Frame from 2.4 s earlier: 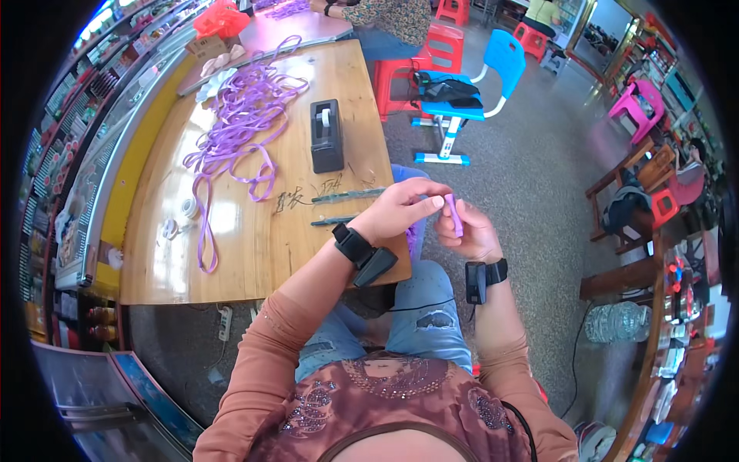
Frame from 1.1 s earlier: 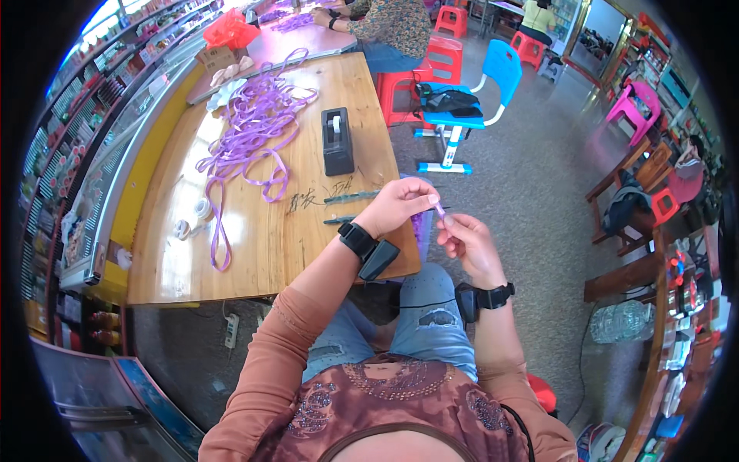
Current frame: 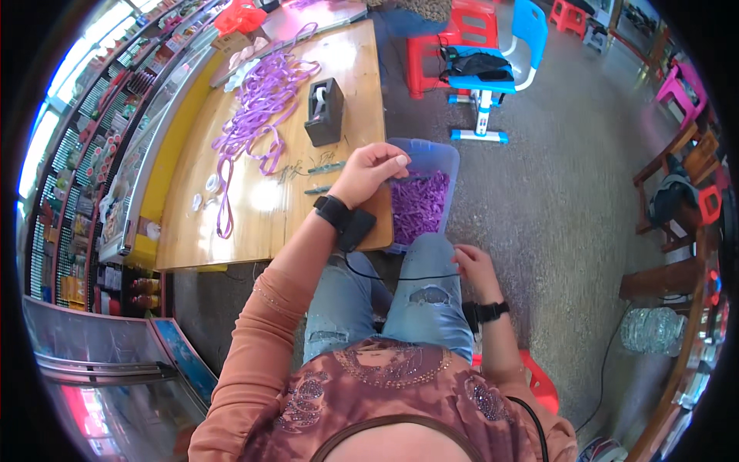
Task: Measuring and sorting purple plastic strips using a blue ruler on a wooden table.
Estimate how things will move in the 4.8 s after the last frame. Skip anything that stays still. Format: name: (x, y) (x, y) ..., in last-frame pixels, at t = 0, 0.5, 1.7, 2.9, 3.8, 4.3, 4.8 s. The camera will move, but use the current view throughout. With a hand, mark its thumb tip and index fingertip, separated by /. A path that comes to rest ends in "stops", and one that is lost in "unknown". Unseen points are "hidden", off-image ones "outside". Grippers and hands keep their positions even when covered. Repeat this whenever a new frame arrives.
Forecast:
purple ribbon strip: (271, 152) (271, 152) (271, 148) (351, 210) (462, 186) (421, 156) (419, 166)
left hand: (402, 159)/(407, 162) (401, 166)/(404, 165) (283, 229)/(283, 243) (305, 224)/(320, 237) (444, 196)/(446, 187) (398, 147)/(402, 139) (407, 162)/(414, 151)
right hand: (457, 253)/(454, 250) outside (279, 170)/(279, 158) (376, 200)/(387, 201) (474, 183)/(472, 186) (435, 153)/(432, 150) (422, 157)/(416, 153)

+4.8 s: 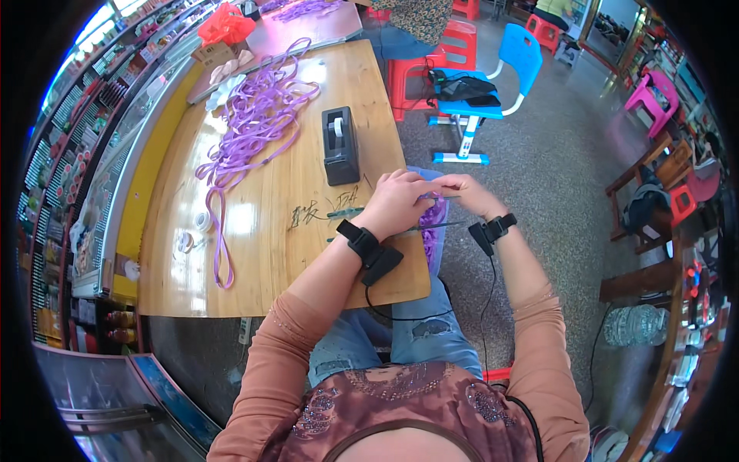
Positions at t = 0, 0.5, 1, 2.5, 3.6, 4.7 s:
purple ribbon strip: (434, 203) (454, 198) (465, 193) (439, 197) (438, 220) (456, 274)
left hand: (429, 201)/(435, 191) (439, 197)/(443, 182) (457, 217)/(459, 212) (435, 195)/(437, 185) (432, 200)/(439, 195) (436, 226)/(433, 221)
right hand: (437, 193)/(429, 188) (467, 184)/(461, 178) (479, 186)/(472, 174) (442, 183)/(441, 184) (450, 233)/(439, 237) (444, 354)/(449, 352)

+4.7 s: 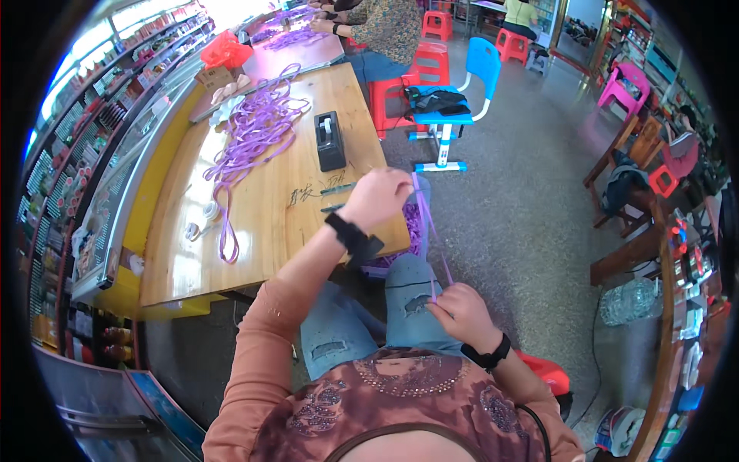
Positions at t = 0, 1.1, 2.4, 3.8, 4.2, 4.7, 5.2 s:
purple ribbon strip: (430, 231) (416, 238) (425, 228) (427, 224) (446, 184) (445, 188) (430, 178)
left hand: (407, 193)/(405, 190) (431, 310)/(434, 303) (431, 303)/(430, 295) (400, 207)/(396, 209) (392, 186)/(398, 180) (396, 194)/(408, 189) (406, 196)/(416, 190)
right hand: (431, 310)/(436, 308) (431, 257)/(420, 254) (445, 254)/(438, 258) (451, 265)/(443, 270) (478, 204)/(469, 208) (476, 181)/(468, 184) (449, 173)/(441, 176)

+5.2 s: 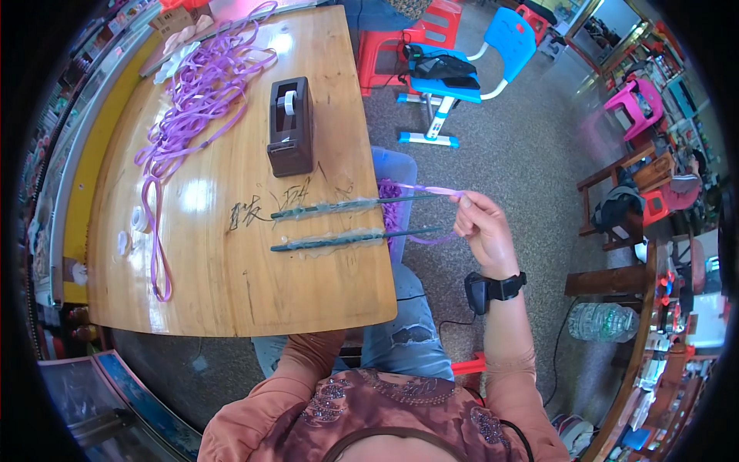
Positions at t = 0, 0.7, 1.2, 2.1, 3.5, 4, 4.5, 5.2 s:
purple ribbon strip: (434, 191) (419, 212) (418, 200) (411, 225) (409, 231) (407, 207) (409, 207) (411, 228)
left hand: (396, 202)/(409, 195) (412, 212)/(419, 200) (386, 209)/(389, 200) (404, 215)/(411, 212) (405, 226)/(415, 229) (407, 240)/(401, 243) (409, 235)/(407, 244) (403, 252)/(406, 226)
right hand: (465, 200)/(453, 200) (420, 234)/(412, 233) (427, 220)/(416, 218) (404, 259)/(404, 262) (411, 279)/(412, 267) (410, 222)/(408, 214) (413, 223)/(410, 215) (413, 261)/(407, 261)

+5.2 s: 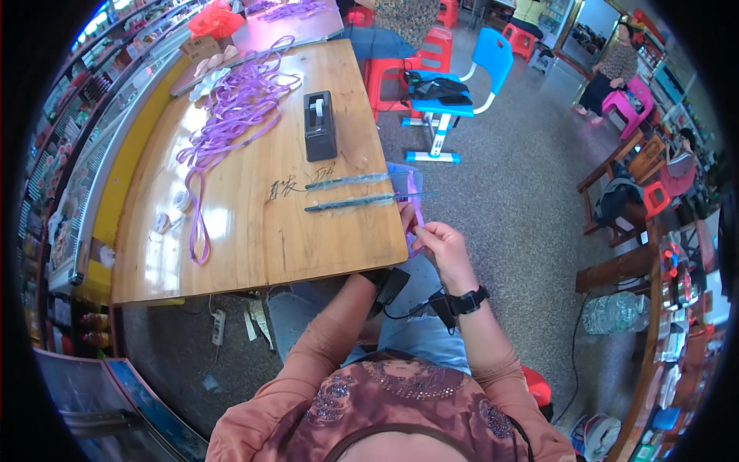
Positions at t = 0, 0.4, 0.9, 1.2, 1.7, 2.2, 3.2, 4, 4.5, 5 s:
purple ribbon strip: (416, 206) (412, 224) (421, 234) (423, 238) (415, 240) (414, 243) (410, 240) (414, 236) (420, 241) (429, 237)
left hand: (412, 230)/(412, 205) (413, 241)/(419, 242) (417, 278)/(415, 285) (421, 298)/(418, 304) (420, 307)/(416, 312) (419, 309)/(415, 313) (414, 303)/(414, 308) (414, 283)/(416, 282) (428, 311)/(429, 307) (423, 309)/(422, 305)
right hand: (419, 230)/(415, 232) (413, 274)/(409, 276) (427, 300)/(421, 303) (431, 290)/(425, 291) (418, 283)/(416, 286) (410, 209)/(407, 214) (408, 290)/(409, 294) (422, 290)/(417, 298) (420, 279)/(411, 280) (439, 272)/(431, 272)

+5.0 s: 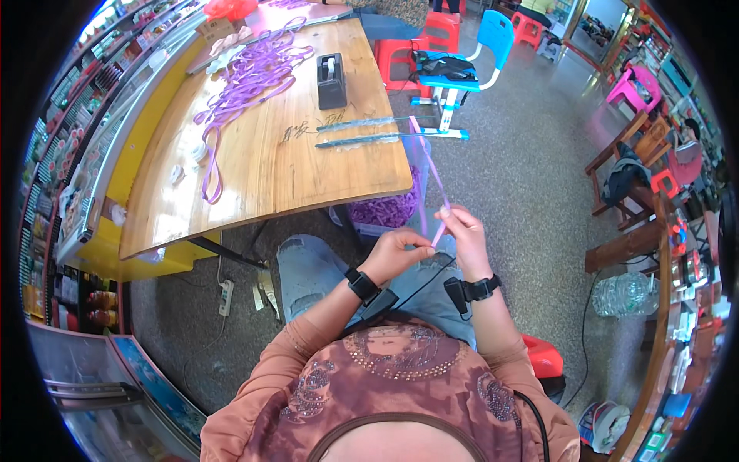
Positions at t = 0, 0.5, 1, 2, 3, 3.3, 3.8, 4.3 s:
purple ribbon strip: (434, 179) (432, 180) (431, 182) (430, 187) (425, 171) (441, 152) (440, 142) (445, 131)
left hand: (430, 253)/(429, 249) (422, 223)/(427, 216) (403, 205)/(413, 190) (412, 181)/(421, 178) (379, 140)/(398, 141) (387, 136)/(398, 141) (400, 112)/(405, 121) (390, 123)/(395, 131)
right hand: (445, 213)/(437, 215) (447, 232)/(439, 239) (446, 237)/(438, 246) (439, 243)/(430, 251) (447, 229)/(439, 232) (494, 194)/(485, 191) (478, 173)/(470, 172) (469, 144)/(464, 145)

